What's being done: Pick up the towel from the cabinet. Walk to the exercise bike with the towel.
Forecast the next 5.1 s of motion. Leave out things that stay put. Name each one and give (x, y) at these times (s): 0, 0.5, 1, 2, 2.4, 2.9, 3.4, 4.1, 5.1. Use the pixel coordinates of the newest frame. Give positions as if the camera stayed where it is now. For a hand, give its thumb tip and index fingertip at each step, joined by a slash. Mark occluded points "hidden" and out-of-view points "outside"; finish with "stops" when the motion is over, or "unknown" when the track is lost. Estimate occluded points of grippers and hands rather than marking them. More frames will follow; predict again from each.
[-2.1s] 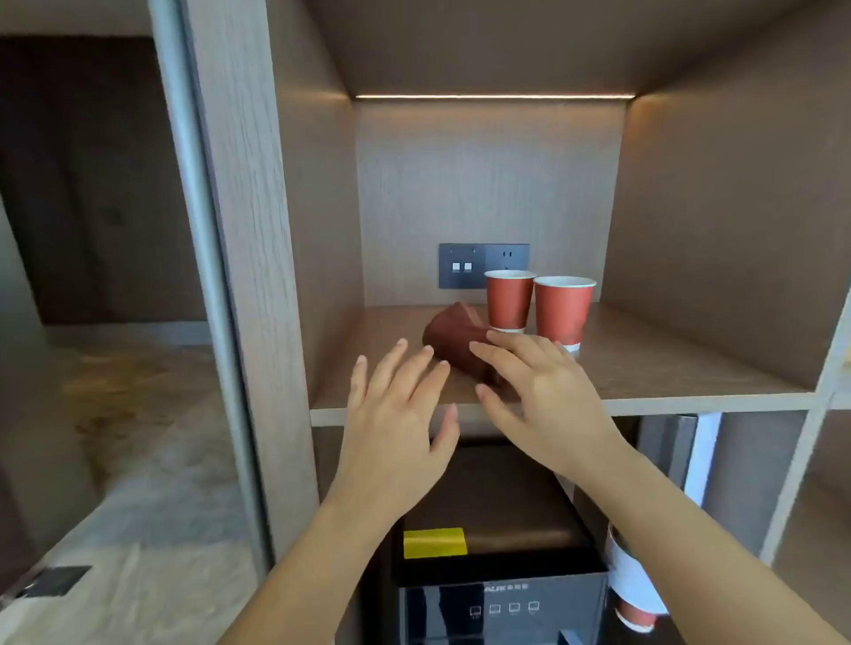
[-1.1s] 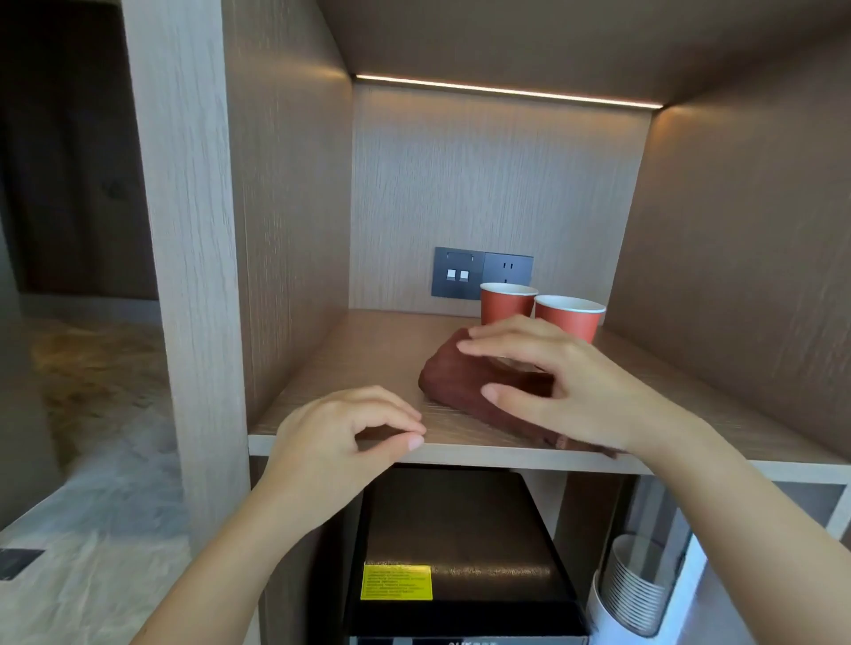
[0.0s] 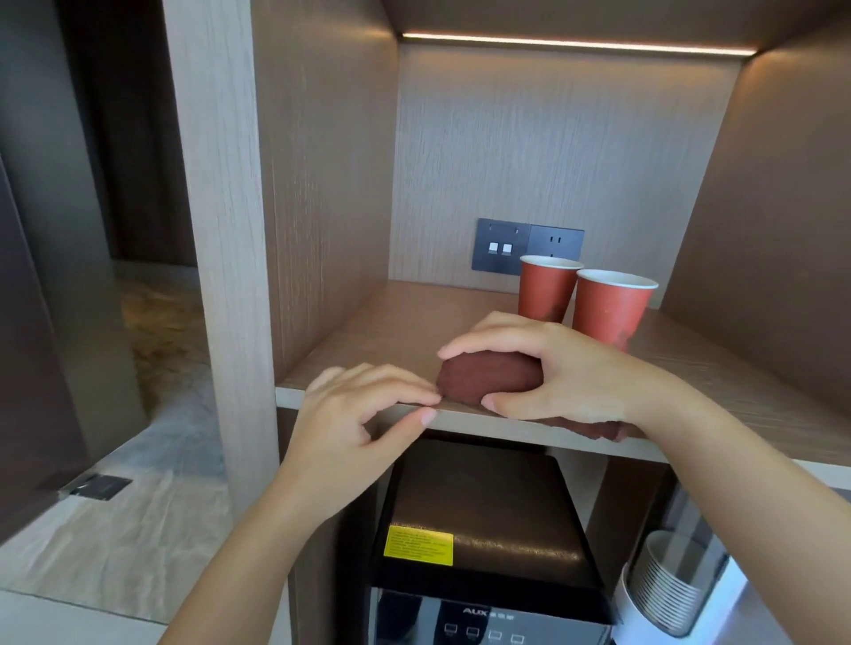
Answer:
dark brown folded towel: (508, 380) (411, 381) outside hidden hidden hidden hidden hidden hidden
left hand: (432, 404)/(442, 400) (262, 468)/(276, 433) unknown
right hand: (476, 398)/(434, 354) (374, 401)/(341, 322) outside unknown

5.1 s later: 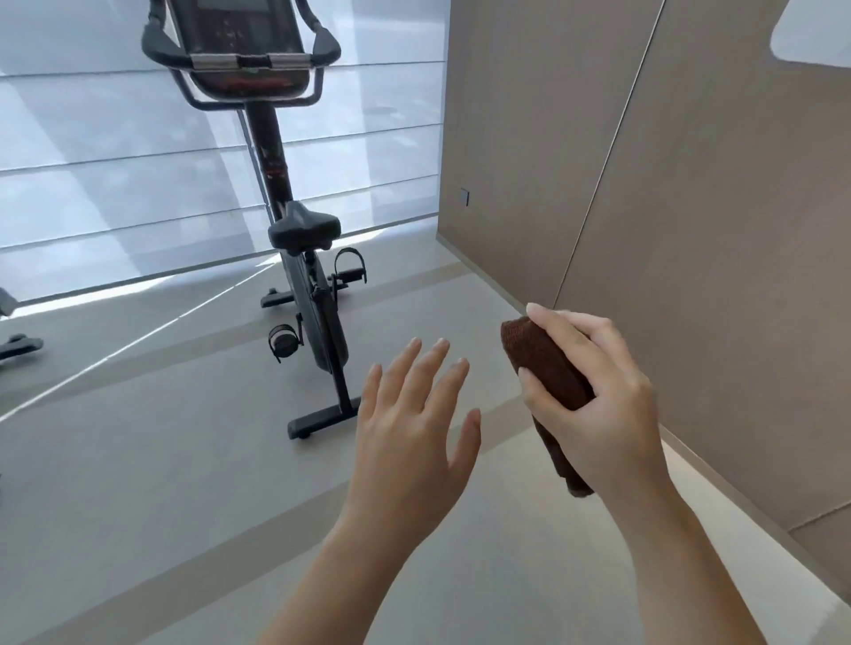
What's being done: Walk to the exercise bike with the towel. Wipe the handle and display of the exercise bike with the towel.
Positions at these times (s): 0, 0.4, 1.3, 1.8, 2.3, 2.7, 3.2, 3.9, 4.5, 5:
dark brown folded towel: (552, 376) (438, 220) (436, 98) (409, 67) (368, 36) (346, 26) outside outside outside outside
left hand: (471, 409)/(458, 369) (403, 240)/(400, 228) (417, 111)/(412, 102) (397, 68)/(392, 64) (350, 27)/(344, 21) (332, 8)/outside (314, 19)/(309, 7) stops
right hand: (525, 372)/(528, 310) (425, 220)/(424, 186) (427, 100)/(425, 80) (403, 70)/(399, 52) (361, 38)/(357, 18) (341, 28)/(336, 7) outside outside outside outside

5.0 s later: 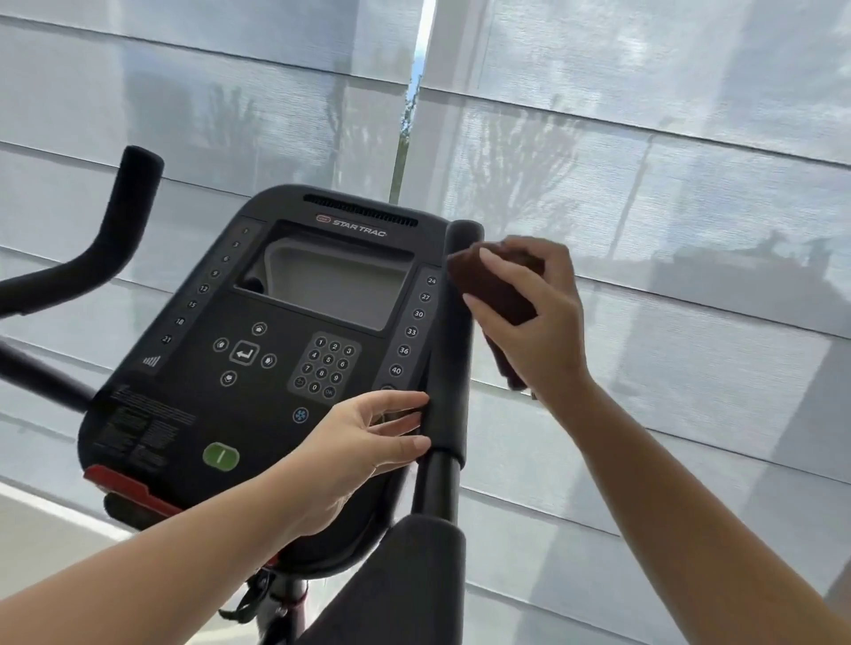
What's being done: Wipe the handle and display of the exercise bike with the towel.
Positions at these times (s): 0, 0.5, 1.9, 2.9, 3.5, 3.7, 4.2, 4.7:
dark brown folded towel: (500, 295) (472, 393) (484, 312) (501, 423) (503, 415) (518, 322) (496, 351) (489, 345)
left hand: (428, 447)/(434, 399) (427, 456)/(428, 404) (443, 443)/(447, 384) (451, 448)/(452, 395) (450, 441)/(447, 398) (451, 442)/(463, 396) (461, 387)/(491, 343) (447, 389)/(454, 334)
right hand: (469, 302)/(481, 258) (436, 402)/(422, 362) (465, 300)/(481, 268) (487, 404)/(499, 369) (488, 402)/(492, 362) (513, 310)/(518, 279) (492, 338)/(492, 305) (490, 326)/(486, 298)

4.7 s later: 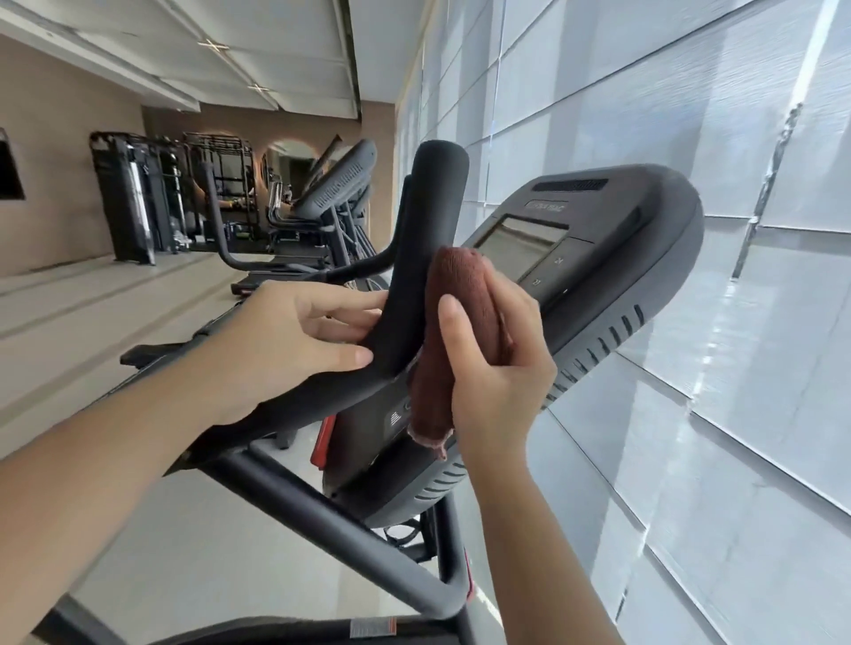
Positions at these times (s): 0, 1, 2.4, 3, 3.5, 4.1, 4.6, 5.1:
dark brown folded towel: (455, 332) (481, 271) (453, 336) (378, 424) (305, 501) (256, 444) (123, 409) (114, 405)
left hand: (366, 363)/(395, 299) (384, 348)/(397, 316) (384, 342)/(398, 311) (334, 375)/(366, 338) (256, 399)/(286, 366) (58, 498)/(84, 415) (14, 510)/(66, 413) (16, 505)/(68, 429)
right hand: (445, 298)/(471, 258) (466, 262)/(491, 203) (432, 322)/(479, 259) (378, 393)/(447, 363) (305, 457)/(377, 401) (235, 433)/(269, 368) (98, 412)/(101, 353) (100, 414)/(96, 375)

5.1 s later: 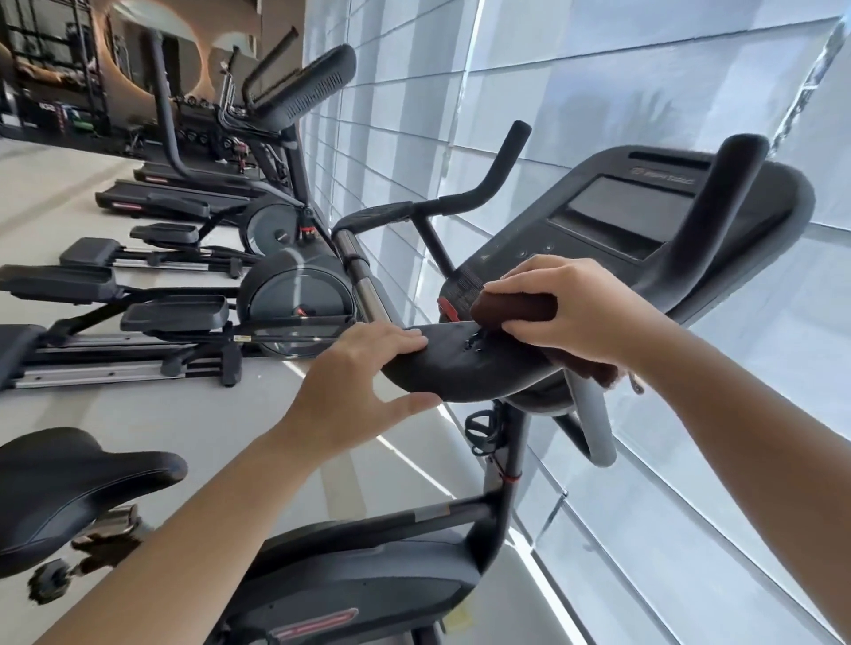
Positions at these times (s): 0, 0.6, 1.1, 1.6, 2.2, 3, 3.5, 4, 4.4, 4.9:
dark brown folded towel: (529, 315) (530, 312) (525, 313) (451, 352) (512, 344) (443, 335) (485, 323) (527, 317) (483, 374) (563, 377)
left hand: (443, 397)/(425, 339) (431, 394)/(433, 333) (426, 392)/(427, 338) (402, 377)/(425, 338) (397, 369)/(423, 342) (386, 362)/(410, 341) (383, 361)/(407, 338) (383, 367)/(408, 337) (396, 369)/(412, 340) (386, 359)/(414, 337)
right hand: (505, 323)/(477, 291) (498, 325)/(501, 280) (507, 320)/(506, 280) (433, 360)/(450, 317) (500, 347)/(512, 298) (424, 334)/(443, 301) (467, 313)/(487, 287) (512, 299)/(545, 262) (468, 356)/(517, 331) (553, 356)/(594, 331)

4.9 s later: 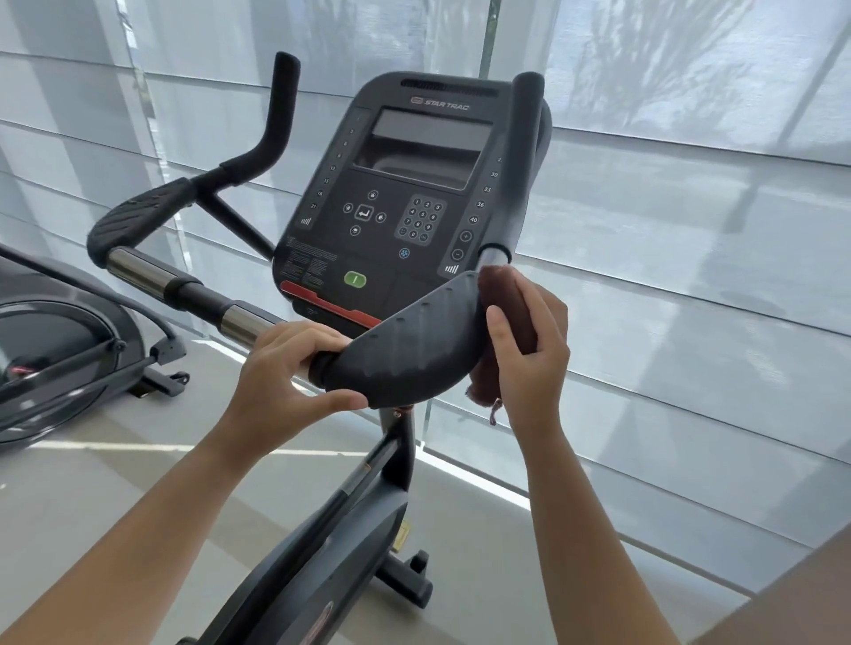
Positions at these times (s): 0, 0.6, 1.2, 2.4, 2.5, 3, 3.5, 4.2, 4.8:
dark brown folded towel: (504, 323) (454, 381) (366, 396) (447, 284) (426, 311) (300, 297) (270, 317) (277, 326) (237, 307)
left hand: (377, 392)/(354, 350) (365, 391)/(344, 360) (342, 365)/(354, 339) (341, 382)/(347, 346) (340, 385)/(347, 348) (266, 352)/(271, 310) (258, 345)/(264, 306) (238, 340)/(241, 305) (222, 323)/(222, 295)
right hand: (492, 310)/(509, 276) (447, 359)/(492, 335) (350, 367)/(400, 371) (431, 286)/(427, 251) (411, 312)/(405, 275) (270, 290)/(295, 250) (239, 346)/(254, 269) (240, 352)/(272, 280) (198, 323)/(239, 262)

